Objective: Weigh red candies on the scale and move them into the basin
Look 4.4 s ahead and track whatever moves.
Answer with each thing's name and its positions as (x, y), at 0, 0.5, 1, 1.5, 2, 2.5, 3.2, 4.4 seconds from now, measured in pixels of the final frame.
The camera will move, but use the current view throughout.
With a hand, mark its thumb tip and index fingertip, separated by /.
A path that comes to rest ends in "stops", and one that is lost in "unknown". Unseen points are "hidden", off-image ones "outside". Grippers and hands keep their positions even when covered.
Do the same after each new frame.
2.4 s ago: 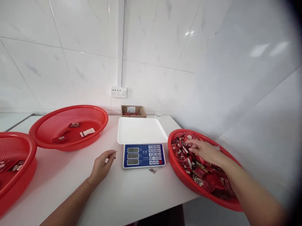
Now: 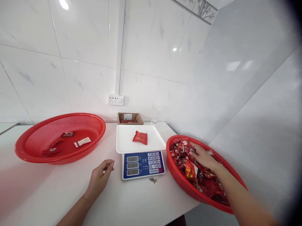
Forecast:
small red and white candy packet: hidden hidden hidden (190, 154) (188, 145) (155, 139) hidden (147, 136)
right hand: (190, 152)/(189, 144) (191, 155)/(189, 151) (190, 152)/(189, 151) (191, 157)/(186, 155) (187, 148)/(187, 144) (151, 137)/(153, 132) (137, 141)/(140, 134) (181, 161)/(178, 151)

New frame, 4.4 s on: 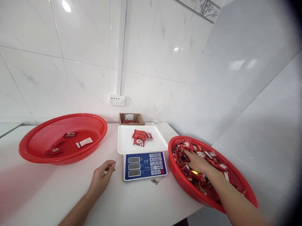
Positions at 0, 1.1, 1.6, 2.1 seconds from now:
small dark red candy packet: hidden (184, 154) (191, 142) (157, 139)
right hand: (184, 161)/(180, 151) (181, 156)/(179, 151) (189, 141)/(188, 141) (155, 135)/(154, 133)

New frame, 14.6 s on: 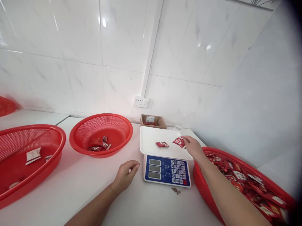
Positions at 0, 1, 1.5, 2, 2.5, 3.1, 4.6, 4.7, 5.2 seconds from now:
red and white wrapped candy: hidden hidden hidden hidden hidden hidden (177, 136) (177, 136) (165, 142)
right hand: (183, 138)/(179, 137) (234, 173)/(230, 174) (210, 181)/(204, 168) (217, 163)/(222, 163) (207, 177)/(197, 165) (222, 159)/(225, 163) (174, 137)/(173, 132) (174, 137)/(173, 133) (166, 147)/(165, 143)

